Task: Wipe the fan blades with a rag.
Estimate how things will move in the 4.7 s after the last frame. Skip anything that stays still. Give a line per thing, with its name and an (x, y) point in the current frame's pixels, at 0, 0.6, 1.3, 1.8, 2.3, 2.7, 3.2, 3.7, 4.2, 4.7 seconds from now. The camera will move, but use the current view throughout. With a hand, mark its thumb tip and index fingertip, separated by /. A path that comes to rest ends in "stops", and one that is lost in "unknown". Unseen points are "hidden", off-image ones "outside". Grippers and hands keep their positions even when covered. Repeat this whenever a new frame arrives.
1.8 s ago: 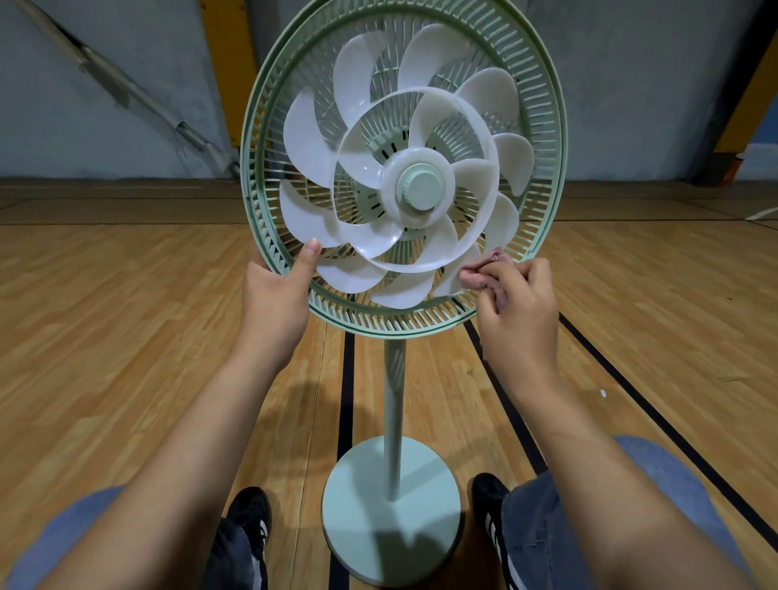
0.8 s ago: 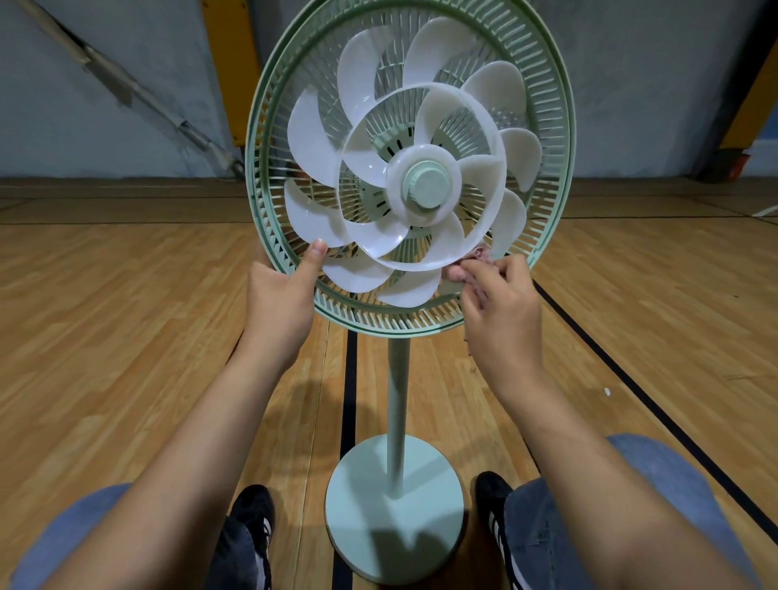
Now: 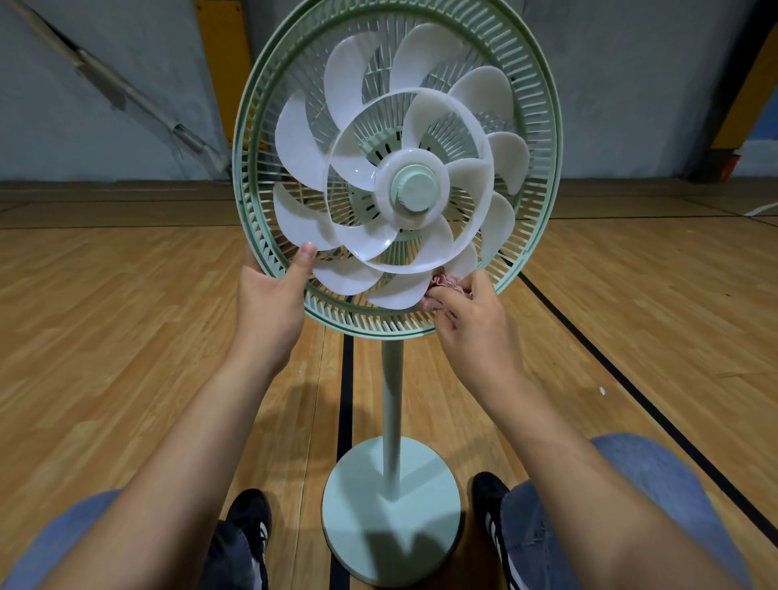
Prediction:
pink rag: (445, 287) (471, 277) (476, 261) (466, 275) (441, 290) (478, 261) (445, 281) (463, 266) (459, 286) (438, 297)
left hand: (306, 245)/(296, 241) (315, 255)/(310, 245) (292, 228)/(284, 245) (300, 241)/(292, 243) (299, 241)/(291, 246) (301, 239)/(289, 243) (303, 238)/(291, 238) (298, 239)/(284, 245) (297, 236)/(283, 244) (303, 241)/(288, 238)
right hand: (444, 310)/(428, 299) (476, 288)/(469, 275) (478, 287)/(465, 263) (470, 299)/(456, 280) (443, 306)/(429, 301) (480, 281)/(470, 262) (444, 306)/(426, 296) (476, 287)/(458, 270) (469, 304)/(464, 291) (440, 310)/(432, 300)

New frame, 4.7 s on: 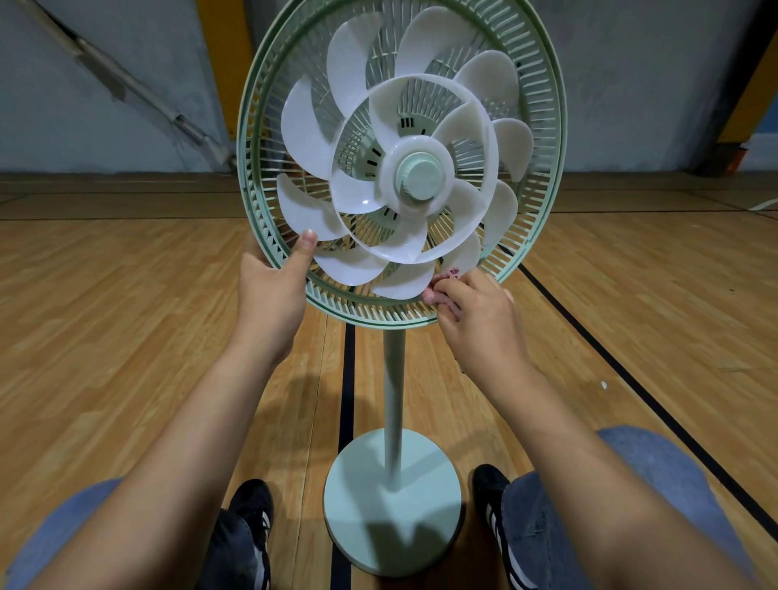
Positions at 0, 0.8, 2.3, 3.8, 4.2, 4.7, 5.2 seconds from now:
pink rag: (442, 288) (475, 269) (455, 279) (480, 252) (450, 290) (471, 276) (466, 266)
left hand: (306, 231)/(290, 228) (334, 262)/(312, 238) (304, 231)/(295, 229) (301, 228)/(288, 232) (303, 230)/(287, 231) (320, 247)/(300, 241) (335, 262)/(311, 238)
right hand: (444, 302)/(436, 292) (478, 287)/(475, 272) (460, 287)/(449, 279) (485, 269)/(475, 252) (450, 296)/(449, 288) (472, 284)/(469, 276) (470, 285)/(464, 269)

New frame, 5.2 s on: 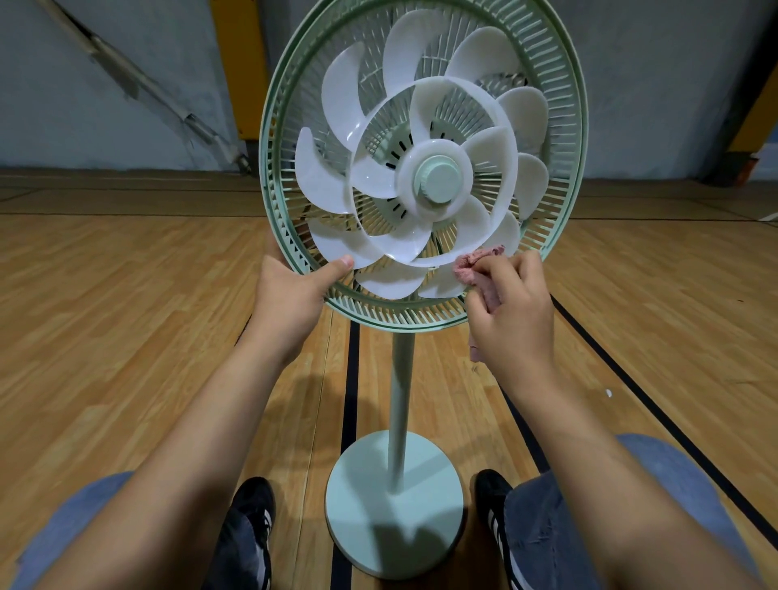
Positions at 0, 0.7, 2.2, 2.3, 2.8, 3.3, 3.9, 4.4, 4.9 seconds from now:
pink rag: (477, 270) (495, 252) (467, 272) (459, 279) (478, 267) (459, 292) (501, 271) (461, 285) (474, 271)
left hand: (347, 263)/(323, 239) (325, 228)/(315, 223) (326, 238)/(318, 226) (325, 237)/(316, 226) (327, 241)/(316, 227) (325, 239)/(311, 224) (322, 238)/(308, 223) (325, 241)/(313, 227) (344, 264)/(323, 235)
right hand: (481, 289)/(474, 273) (502, 275)/(493, 254) (463, 292)/(455, 282) (458, 302)/(447, 294) (480, 278)/(471, 267) (460, 298)/(448, 293) (499, 271)/(493, 272) (458, 294)/(452, 289) (474, 283)/(462, 273)

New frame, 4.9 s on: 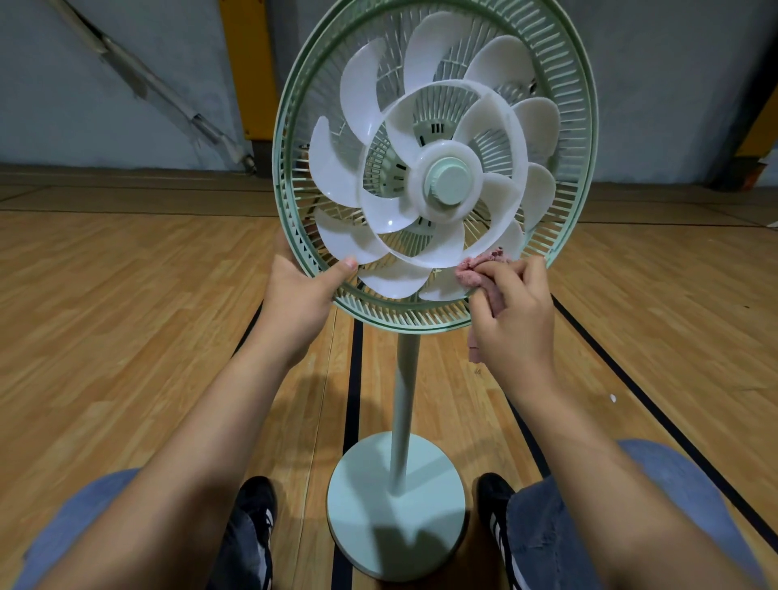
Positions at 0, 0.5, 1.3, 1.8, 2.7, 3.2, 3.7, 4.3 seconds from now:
pink rag: (480, 274) (499, 259) (462, 288) (500, 257) (475, 291) (499, 263) (460, 297) (485, 274)
left hand: (350, 265)/(329, 235) (326, 225)/(318, 226) (326, 231)/(317, 223) (331, 234)/(316, 225) (328, 234)/(315, 224) (329, 232)/(314, 221) (328, 236)/(312, 227) (346, 256)/(328, 236)
right hand: (480, 285)/(468, 275) (500, 282)/(487, 258) (469, 305)/(454, 290) (507, 277)/(492, 255) (482, 300)/(467, 300) (502, 281)/(490, 267) (466, 306)/(448, 297) (487, 282)/(477, 274)

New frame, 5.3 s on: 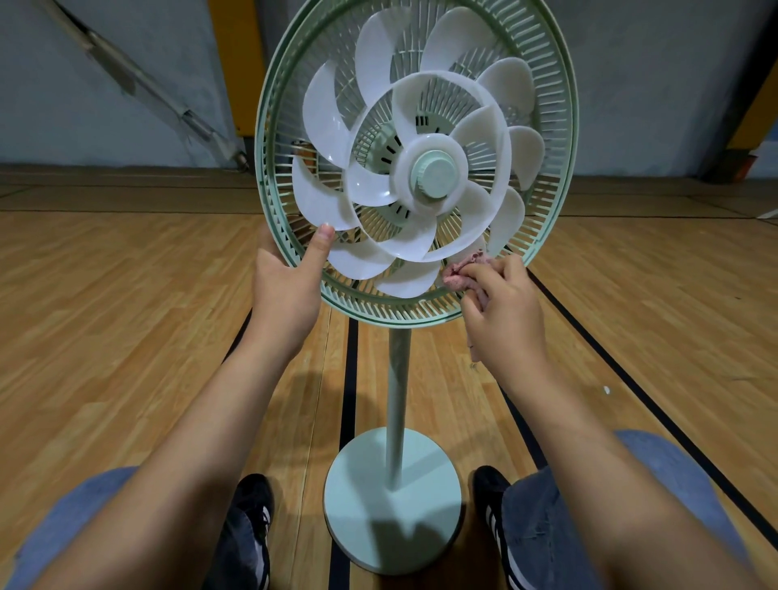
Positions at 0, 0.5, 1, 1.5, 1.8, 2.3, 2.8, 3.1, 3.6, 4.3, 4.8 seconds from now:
pink rag: (466, 274) (483, 266) (455, 274) (472, 267) (486, 258) (448, 286) (491, 276) (505, 273) (498, 321) (490, 329) (466, 269)
left hand: (326, 226)/(299, 221) (326, 228)/(303, 220) (326, 229)/(303, 219) (326, 230)/(304, 217) (324, 226)/(302, 216) (324, 228)/(301, 217) (327, 232)/(304, 216) (330, 235)/(307, 224) (363, 287)/(352, 303) (387, 314)/(379, 318) (290, 179)/(263, 182)
right hand: (470, 291)/(457, 274) (484, 273)/(473, 265) (456, 292)/(440, 284) (473, 279)/(463, 273) (490, 279)/(477, 263) (452, 304)/(436, 294) (494, 284)/(481, 275) (515, 282)/(498, 272) (507, 313)/(509, 308) (495, 326)/(501, 318) (472, 276)/(468, 253)

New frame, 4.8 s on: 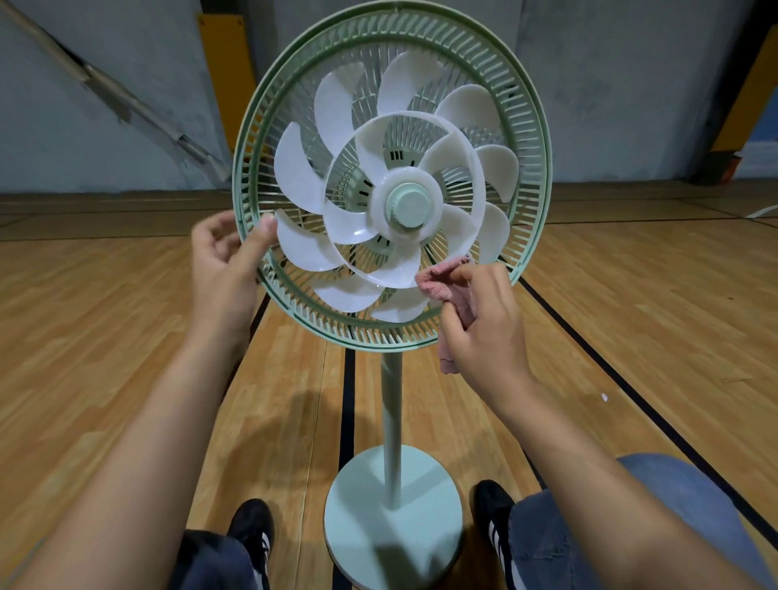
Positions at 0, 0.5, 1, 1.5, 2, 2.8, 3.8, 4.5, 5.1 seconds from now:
pink rag: (446, 294) (427, 249) (422, 265) (422, 268) (452, 250) (415, 271) (447, 244) (425, 261) (430, 259)
left hand: (272, 219)/(248, 219) (300, 188)/(280, 168) (301, 217)/(279, 181) (300, 190)/(280, 189) (303, 200)/(281, 198) (302, 215)/(280, 195) (298, 210)/(279, 200) (309, 208)/(286, 201) (301, 211)/(281, 201)
right hand: (453, 301)/(447, 280) (433, 265)/(422, 249) (427, 279)/(419, 261) (425, 283)/(417, 270) (456, 269)/(449, 258) (406, 281)/(401, 275) (448, 259)/(440, 252) (422, 272)/(415, 276) (437, 272)/(423, 267)

